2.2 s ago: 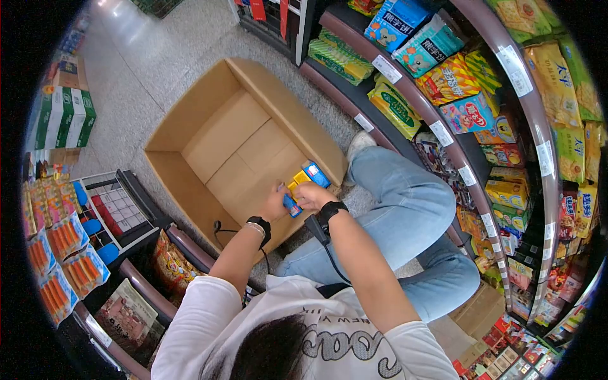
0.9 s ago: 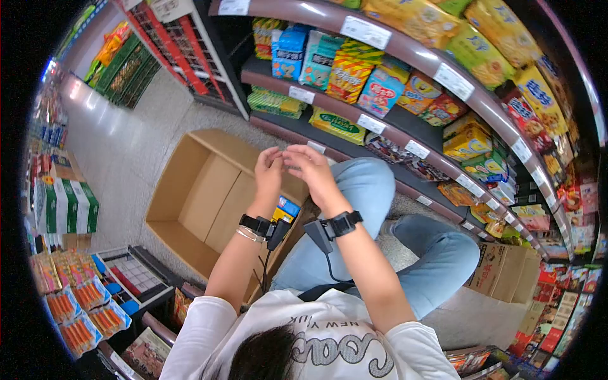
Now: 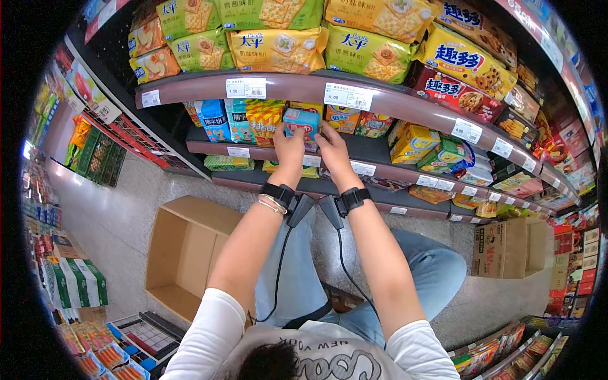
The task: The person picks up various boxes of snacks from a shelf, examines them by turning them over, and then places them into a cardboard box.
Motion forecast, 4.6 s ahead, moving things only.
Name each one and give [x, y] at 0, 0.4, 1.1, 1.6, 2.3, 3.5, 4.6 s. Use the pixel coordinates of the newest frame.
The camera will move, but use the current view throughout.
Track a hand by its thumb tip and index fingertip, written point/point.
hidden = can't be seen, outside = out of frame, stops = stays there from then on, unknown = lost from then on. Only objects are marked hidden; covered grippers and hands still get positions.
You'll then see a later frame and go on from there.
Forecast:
light blue snack box with red logo: [301, 126] [301, 126] [362, 182] [364, 187] [355, 187] [361, 190] [201, 266]
left hand: [301, 128]/[287, 123] [299, 133]/[288, 127] [353, 178]/[353, 177] [354, 180]/[355, 178] [353, 183]/[358, 176] [334, 163]/[347, 160] [184, 261]/[191, 259]
right hand: [316, 136]/[322, 121] [309, 132]/[321, 115] [384, 169]/[383, 162] [377, 193]/[383, 178] [358, 205]/[369, 176] [377, 207]/[383, 192] [213, 268]/[205, 256]

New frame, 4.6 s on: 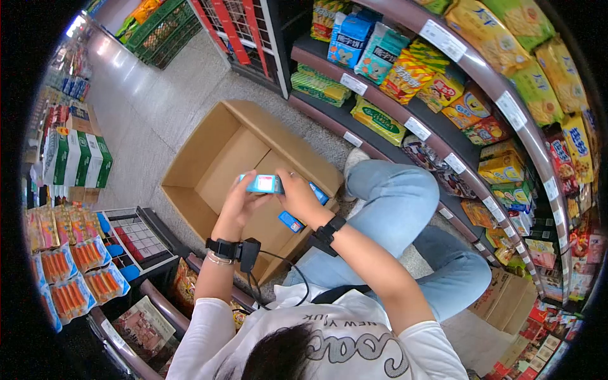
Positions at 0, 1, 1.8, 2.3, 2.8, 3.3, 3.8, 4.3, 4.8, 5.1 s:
light blue snack box with red logo: [264, 184] [296, 186] stops
yellow snack box with red logo: [442, 88] [442, 88] [442, 88] [442, 88] [442, 88] [441, 97] [439, 96] [459, 119] [468, 175] [471, 180]
left hand: [252, 172]/[255, 171] [289, 184]/[293, 186] [285, 180]/[285, 183] [359, 124]/[360, 124] [462, 109]/[456, 101] [443, 94]/[433, 79] [444, 100]/[429, 79] [458, 128]/[450, 101] [471, 165]/[471, 157] [469, 188]/[468, 175]
right hand: [280, 192]/[280, 176] [304, 158]/[302, 155] [312, 158]/[311, 154] [408, 128]/[404, 121] [476, 130]/[471, 122] [458, 111]/[459, 96] [450, 111]/[459, 98] [469, 136]/[481, 126] [476, 194]/[489, 180] [480, 185]/[495, 169]

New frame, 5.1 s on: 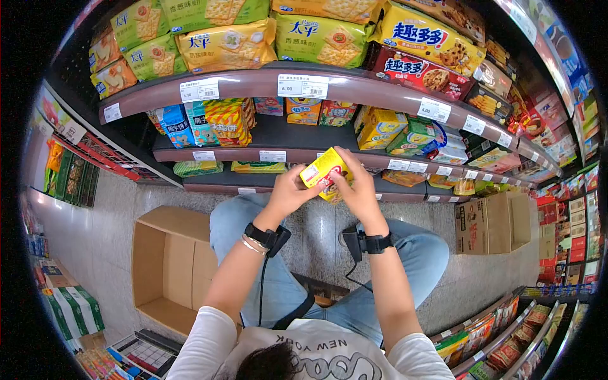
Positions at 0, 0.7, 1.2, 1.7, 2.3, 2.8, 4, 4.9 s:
yellow snack box with red logo: [327, 174] [328, 169] [327, 167] [327, 166] [307, 167] [309, 163] [164, 263] [203, 251]
left hand: [323, 187]/[317, 174] [310, 165]/[316, 156] [306, 162]/[317, 151] [311, 168]/[314, 157] [303, 165]/[315, 157] [273, 148]/[307, 147] [164, 271]/[159, 260] [212, 257]/[203, 251]
right hand: [332, 176]/[339, 149] [335, 178]/[331, 159] [334, 173]/[336, 156] [329, 173]/[345, 140] [315, 187]/[312, 159] [324, 173]/[334, 149] [178, 263]/[169, 246] [202, 248]/[201, 244]

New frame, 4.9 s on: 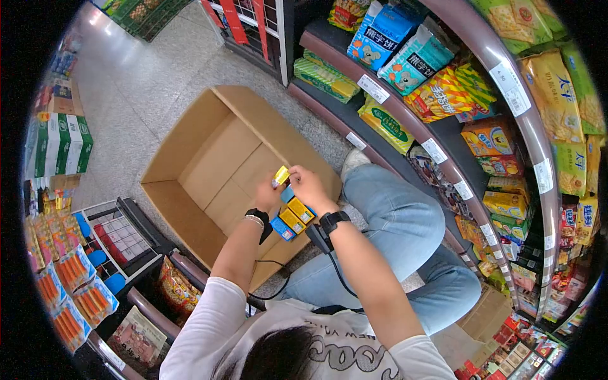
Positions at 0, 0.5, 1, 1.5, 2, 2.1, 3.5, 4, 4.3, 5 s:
orange cartoon snack box: [489, 138] [489, 138] [489, 138] [489, 138] [489, 138] [489, 138] [496, 175] [477, 216] [471, 218] [484, 226]
left hand: [284, 186]/[277, 173] [282, 187]/[280, 176] [277, 174]/[272, 165] [394, 177]/[397, 162] [513, 196]/[511, 180] [512, 185]/[508, 168] [497, 187]/[508, 160] [490, 206]/[493, 200] [478, 213]/[481, 211] [490, 219]/[483, 217]
right hand: [292, 178]/[291, 172] [299, 176]/[296, 171] [309, 171]/[306, 166] [433, 179]/[425, 164] [506, 211]/[506, 199] [506, 208]/[507, 196] [506, 203]/[521, 193] [483, 246]/[501, 240] [479, 247]/[492, 238] [495, 248]/[504, 238]

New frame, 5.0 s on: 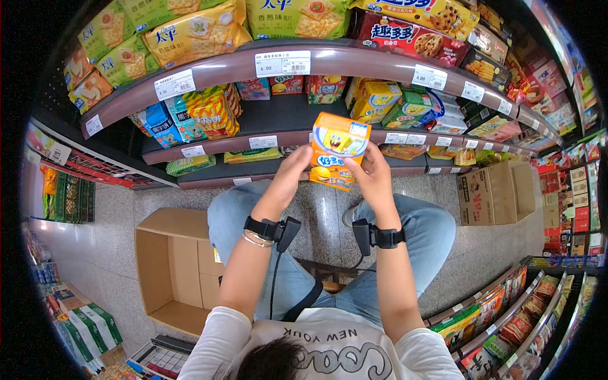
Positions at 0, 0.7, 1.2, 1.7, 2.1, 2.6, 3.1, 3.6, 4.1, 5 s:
orange cartoon snack box: [337, 151] [333, 152] [314, 157] [321, 152] [273, 164] [168, 259] [180, 268] [203, 251] [211, 250] [203, 249]
left hand: [308, 147]/[319, 148] [315, 155]/[323, 141] [296, 146]/[290, 130] [282, 141]/[290, 132] [243, 153]/[237, 130] [166, 268]/[154, 248] [186, 275]/[176, 269] [207, 257]/[198, 257] [208, 251]/[207, 251] [206, 255]/[197, 250]
right hand: [345, 161]/[354, 141] [323, 176]/[359, 140] [330, 170]/[351, 141] [348, 157]/[359, 140] [289, 211]/[312, 150] [179, 264]/[163, 231] [185, 263]/[174, 253] [195, 239]/[193, 236] [196, 239]/[194, 235] [202, 238]/[201, 236]

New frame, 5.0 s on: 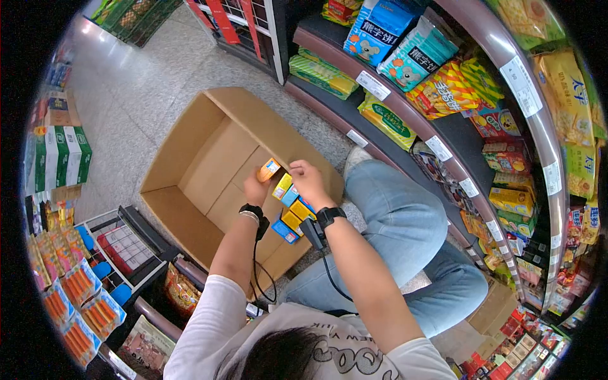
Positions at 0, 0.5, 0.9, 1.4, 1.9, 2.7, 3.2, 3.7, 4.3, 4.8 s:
orange cartoon snack box: [268, 171] [269, 172] [270, 171] [269, 171] [272, 171] [278, 182] stops
yellow cartoon snack box with green logo: [514, 200] [514, 200] [514, 200] [514, 200] [514, 200] [514, 200] [513, 200] [508, 195] [500, 212] [466, 233]
left hand: [268, 180]/[261, 168] [272, 180]/[262, 170] [275, 179]/[264, 168] [276, 178]/[263, 166] [260, 168]/[251, 158] [515, 234]/[516, 215] [522, 224]/[521, 205] [510, 216]/[518, 188] [526, 235]/[523, 215] [501, 248]/[497, 232]
right hand: [294, 172]/[292, 166] [293, 171]/[292, 166] [293, 171]/[292, 166] [293, 171]/[292, 166] [289, 170]/[288, 165] [507, 235]/[509, 222] [519, 230]/[536, 223] [513, 236]/[528, 220] [517, 256]/[527, 246] [480, 281]/[486, 266]

